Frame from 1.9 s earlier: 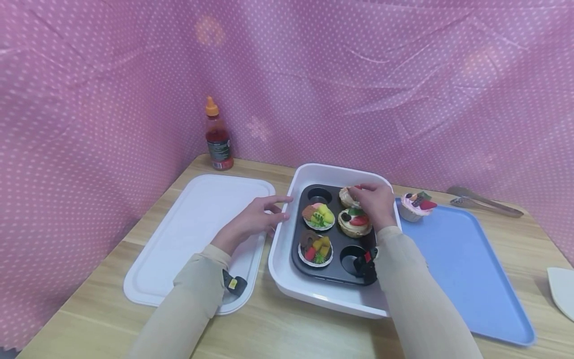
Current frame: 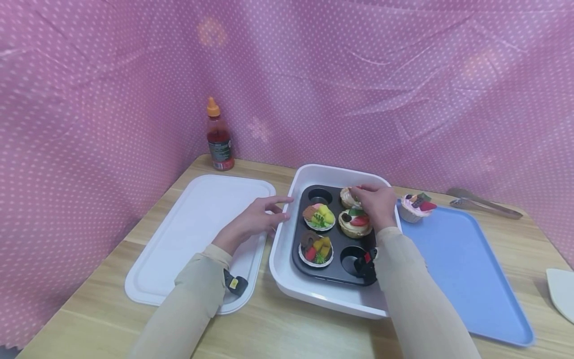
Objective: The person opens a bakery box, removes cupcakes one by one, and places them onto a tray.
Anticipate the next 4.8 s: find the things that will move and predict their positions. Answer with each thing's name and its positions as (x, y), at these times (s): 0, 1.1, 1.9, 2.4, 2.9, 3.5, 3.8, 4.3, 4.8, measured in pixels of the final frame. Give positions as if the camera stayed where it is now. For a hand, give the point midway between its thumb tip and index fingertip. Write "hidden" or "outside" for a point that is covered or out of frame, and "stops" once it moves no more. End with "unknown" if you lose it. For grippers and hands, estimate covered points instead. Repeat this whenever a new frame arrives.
tan cupcake with cream and fruit: (353, 196) (354, 195) (355, 193) (359, 191) (362, 192) (367, 191) (368, 191) (370, 191) (379, 189)
right hand: (351, 189) (353, 183) (352, 181) (354, 180) (359, 180) (366, 178) (368, 179) (369, 178) (380, 176)

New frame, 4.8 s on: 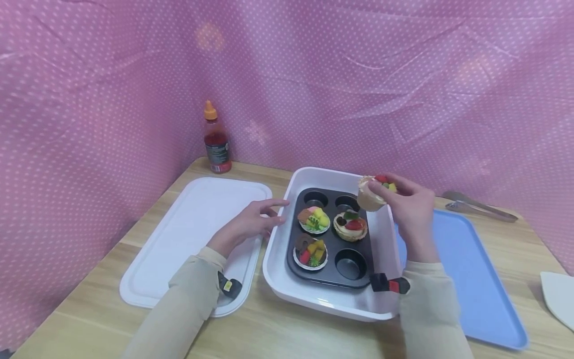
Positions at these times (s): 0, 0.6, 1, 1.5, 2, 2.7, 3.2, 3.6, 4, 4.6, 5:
tan cupcake with cream and fruit: (374, 191) (414, 190) (429, 191) (456, 197) (463, 205) (460, 217) stops
right hand: (374, 178) (414, 177) (429, 178) (455, 185) (463, 197) (460, 208) (462, 210) (464, 210) (472, 207) (474, 182) (447, 171)

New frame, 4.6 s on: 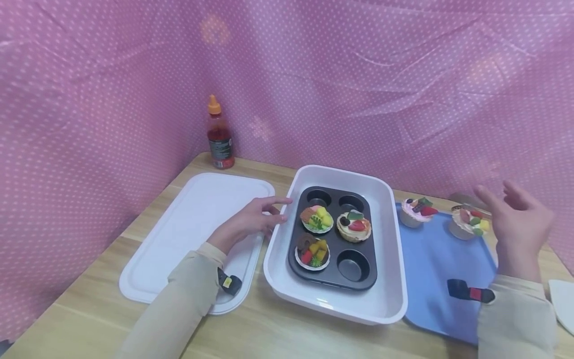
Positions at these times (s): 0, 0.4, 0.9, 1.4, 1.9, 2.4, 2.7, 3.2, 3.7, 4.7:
right hand: (484, 185) (456, 174) (403, 173) (367, 176) (344, 185) (325, 198) (319, 204) (312, 210) (309, 213) (309, 215)

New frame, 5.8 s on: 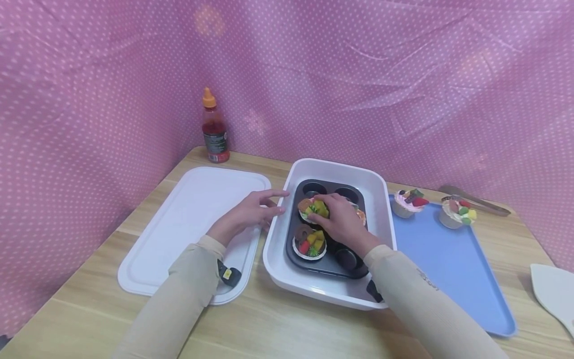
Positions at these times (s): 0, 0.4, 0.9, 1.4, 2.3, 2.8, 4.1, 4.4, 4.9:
dark cupcake with yellow fruit and wafer: (314, 209) (314, 208) (315, 207) (315, 205) (318, 200) (322, 199) (347, 196) (349, 196) (353, 193)
right hand: (306, 207) (306, 206) (308, 204) (309, 200) (312, 196) (316, 195) (346, 190) (346, 190) (351, 188)

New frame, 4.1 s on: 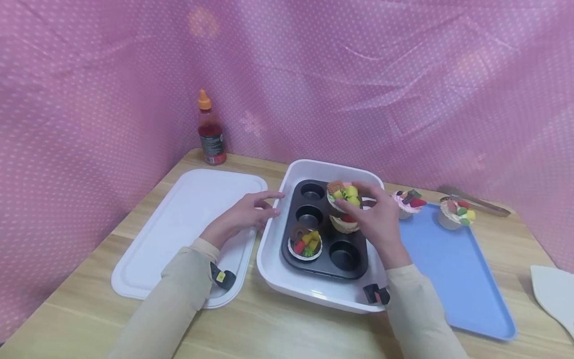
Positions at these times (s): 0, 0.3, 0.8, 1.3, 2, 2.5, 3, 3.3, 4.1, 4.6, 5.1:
dark cupcake with yellow fruit and wafer: (343, 197) (344, 197) (348, 195) (354, 190) (373, 187) (391, 189) (411, 198) (413, 206) (413, 227) (411, 232) (411, 234)
right hand: (341, 191) (341, 192) (346, 189) (352, 185) (373, 181) (393, 181) (411, 189) (412, 198) (410, 219) (405, 226) (406, 227)

